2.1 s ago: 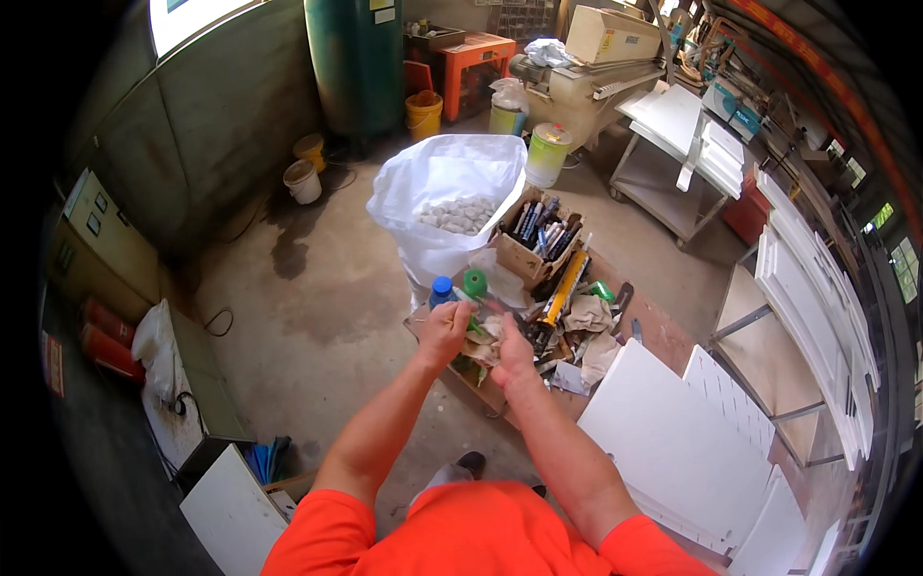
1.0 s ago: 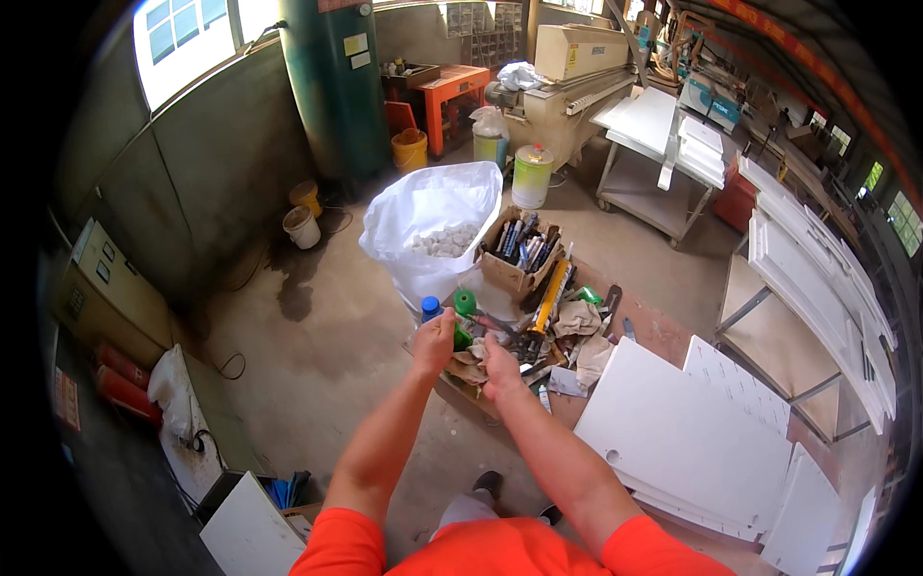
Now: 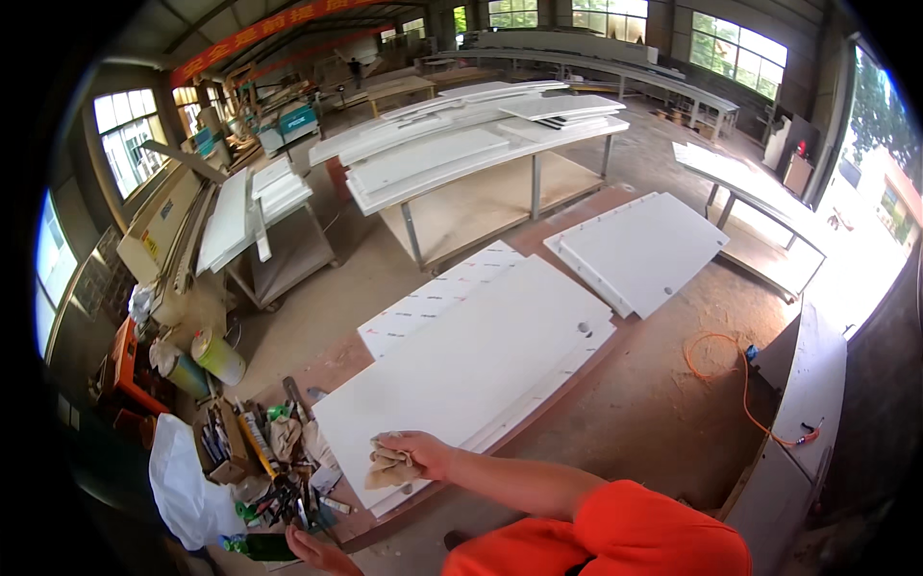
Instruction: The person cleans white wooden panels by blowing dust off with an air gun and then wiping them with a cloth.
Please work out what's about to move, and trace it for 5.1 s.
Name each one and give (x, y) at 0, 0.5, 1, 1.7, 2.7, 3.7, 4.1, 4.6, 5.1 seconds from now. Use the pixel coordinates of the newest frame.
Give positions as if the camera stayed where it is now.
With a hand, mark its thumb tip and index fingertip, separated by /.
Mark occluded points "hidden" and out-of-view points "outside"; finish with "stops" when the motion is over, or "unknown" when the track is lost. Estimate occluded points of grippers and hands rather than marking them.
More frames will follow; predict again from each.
beige wiping cloth: (389, 465) (643, 373) (635, 309) (640, 315) (643, 318) (609, 223) (661, 199) (678, 210) (676, 205)
left hand: (296, 533)/(292, 524) (523, 380)/(522, 372) (568, 357)/(568, 349) (614, 347)/(639, 328) (606, 349)/(634, 334) (584, 258)/(569, 247) (583, 259)/(564, 248) (579, 262)/(559, 253) (576, 262)/(556, 252)
right hand: (383, 435)/(376, 445) (653, 357)/(651, 359) (628, 340)/(625, 312) (655, 345)/(635, 329) (651, 341)/(636, 322) (607, 239)/(602, 227) (652, 204)/(659, 198) (670, 217)/(679, 208) (663, 216)/(669, 206)

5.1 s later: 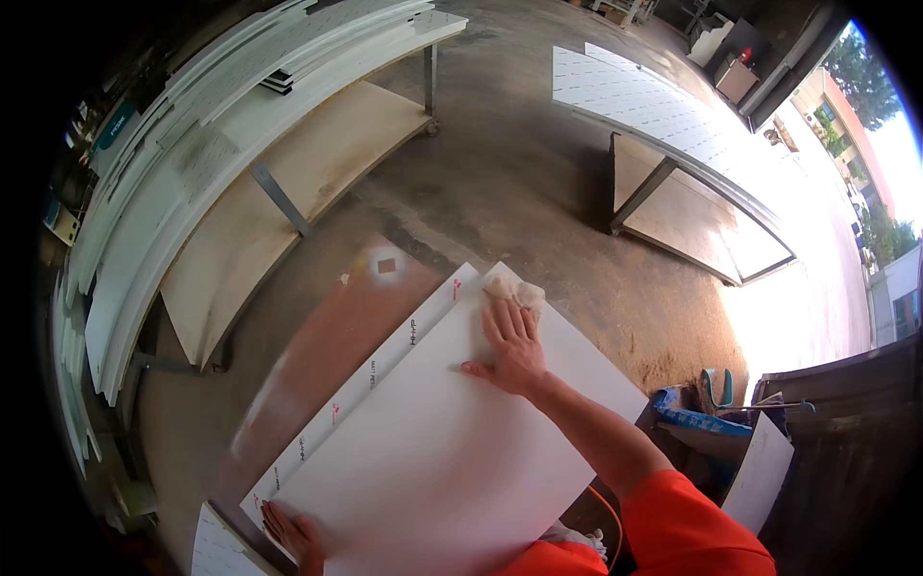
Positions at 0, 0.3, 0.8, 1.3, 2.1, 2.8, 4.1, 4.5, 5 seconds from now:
beige wiping cloth: (515, 295) (597, 338) (633, 360) (623, 419) (565, 475) (570, 482) (651, 472) (584, 294) (578, 328)
white panel with two hinge holes: (440, 439) (440, 439) (440, 439) (440, 439) (440, 439) (433, 454) (410, 524) (351, 416) (443, 448)
right hand: (469, 352)/(496, 297) (550, 393)/(591, 351) (554, 411)/(601, 369) (552, 459)/(608, 424) (543, 500)/(552, 494) (560, 503)/(563, 487) (712, 391)/(669, 401) (589, 221)/(573, 219) (543, 294)/(569, 303)

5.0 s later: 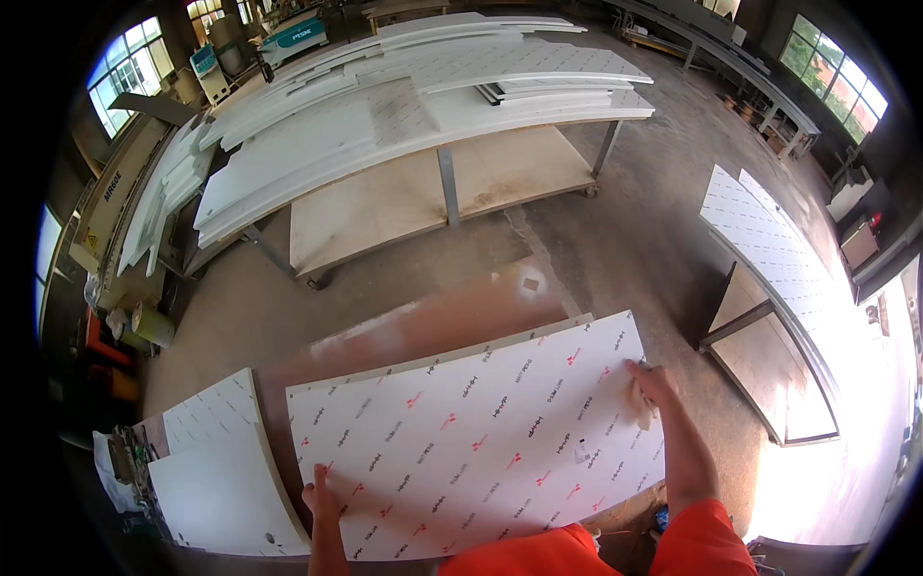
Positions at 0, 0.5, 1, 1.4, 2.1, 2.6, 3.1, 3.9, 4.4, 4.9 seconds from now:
beige wiping cloth: (640, 402) (558, 340) (326, 395) (301, 398) (374, 556) (568, 504) (662, 459) (411, 462) (659, 488) (667, 518)
white panel with two hinge holes: (483, 446) (479, 457) (479, 457) (479, 457) (479, 457) (479, 457) (479, 457) (479, 457) (481, 454) (465, 488)
left hand: (319, 465)/(325, 479) (340, 491)/(314, 476) (348, 488)/(321, 476) (350, 488)/(320, 478) (281, 505)/(281, 485) (353, 462)/(332, 441) (344, 466)/(325, 442) (341, 469)/(326, 447) (341, 502)/(318, 493) (303, 537)/(303, 534)
right hand: (630, 364)/(643, 381) (533, 368)/(561, 337) (329, 439)/(333, 393) (307, 442)/(307, 404) outside/(345, 555) (537, 537)/(571, 509) (616, 466)/(656, 452) (434, 504)/(427, 471) (666, 442)/(661, 455) (684, 492)/(678, 504)

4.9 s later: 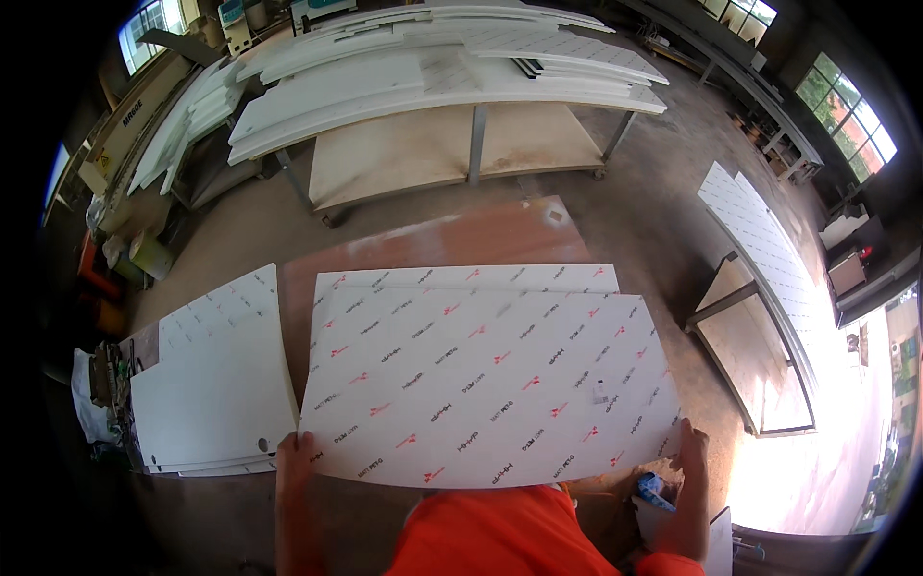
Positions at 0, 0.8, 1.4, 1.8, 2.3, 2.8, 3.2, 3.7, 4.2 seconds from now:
beige wiping cloth: (674, 449) (682, 291) (636, 370) (644, 347) (593, 341) (566, 423) (556, 447) (475, 421) (347, 446)
white panel with two hinge holes: (490, 389) (501, 273) (482, 363) (491, 342) (484, 337) stops
left hand: (311, 432)/(309, 433) (288, 276)/(300, 289) (329, 378)/(307, 381) (348, 393)/(328, 406) (498, 560)/(525, 521) outside unknown
right hand: (690, 421)/(683, 437) (694, 257)/(688, 282) (641, 346)/(644, 364) (637, 328)/(645, 341) (595, 324)/(601, 319) (569, 408)/(574, 399) (550, 438)/(555, 425) (493, 403)/(487, 405) (349, 438)/(342, 424)

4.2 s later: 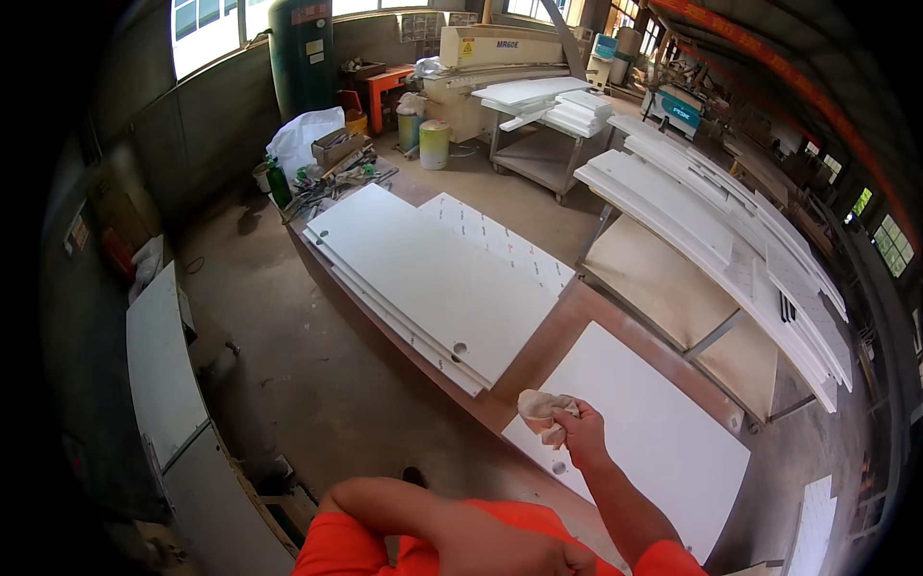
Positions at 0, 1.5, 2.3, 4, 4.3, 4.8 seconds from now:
beige wiping cloth: (544, 415) (561, 313) (524, 360) (296, 184) (286, 177) (287, 180)
left hand: outside (404, 278)/(408, 257) (400, 275)/(406, 256) (268, 165)/(269, 167) (280, 164)/(285, 168) (283, 166)/(287, 171)
right hand: (557, 412)/(557, 401) (532, 314)/(566, 312) (490, 350)/(531, 360) (302, 176)/(301, 177) (296, 161)/(290, 165) (295, 167)/(287, 169)

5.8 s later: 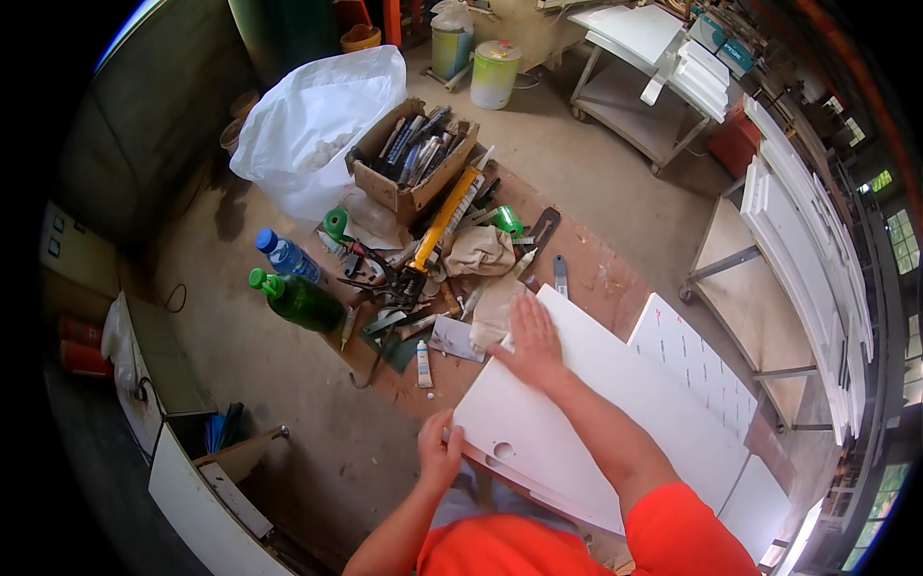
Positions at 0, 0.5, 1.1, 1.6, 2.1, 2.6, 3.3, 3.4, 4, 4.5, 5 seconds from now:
beige wiping cloth: (519, 297) (529, 288) (670, 377) (485, 359) (463, 412) (551, 389) (530, 449) (526, 445) (660, 507) (681, 518) (737, 442)
left hand: (458, 429)/(450, 414) (456, 431)/(448, 416) (458, 430)/(450, 414) (433, 430)/(438, 417) (391, 417)/(424, 414) (386, 428)/(416, 423) (504, 418)/(504, 396) (510, 430)/(514, 409) (509, 402)/(506, 377) (561, 395)/(565, 367) (552, 388)/(558, 360)
right hand: (493, 345)/(518, 300) (488, 338)/(520, 291) (636, 380)/(674, 369) (456, 426)/(474, 373) (448, 476)/(455, 424) (506, 439)/(541, 392) (524, 501)/(567, 474) (508, 488)/(550, 459) (623, 512)/(658, 514) (657, 521)/(680, 520) (719, 440)/(737, 445)

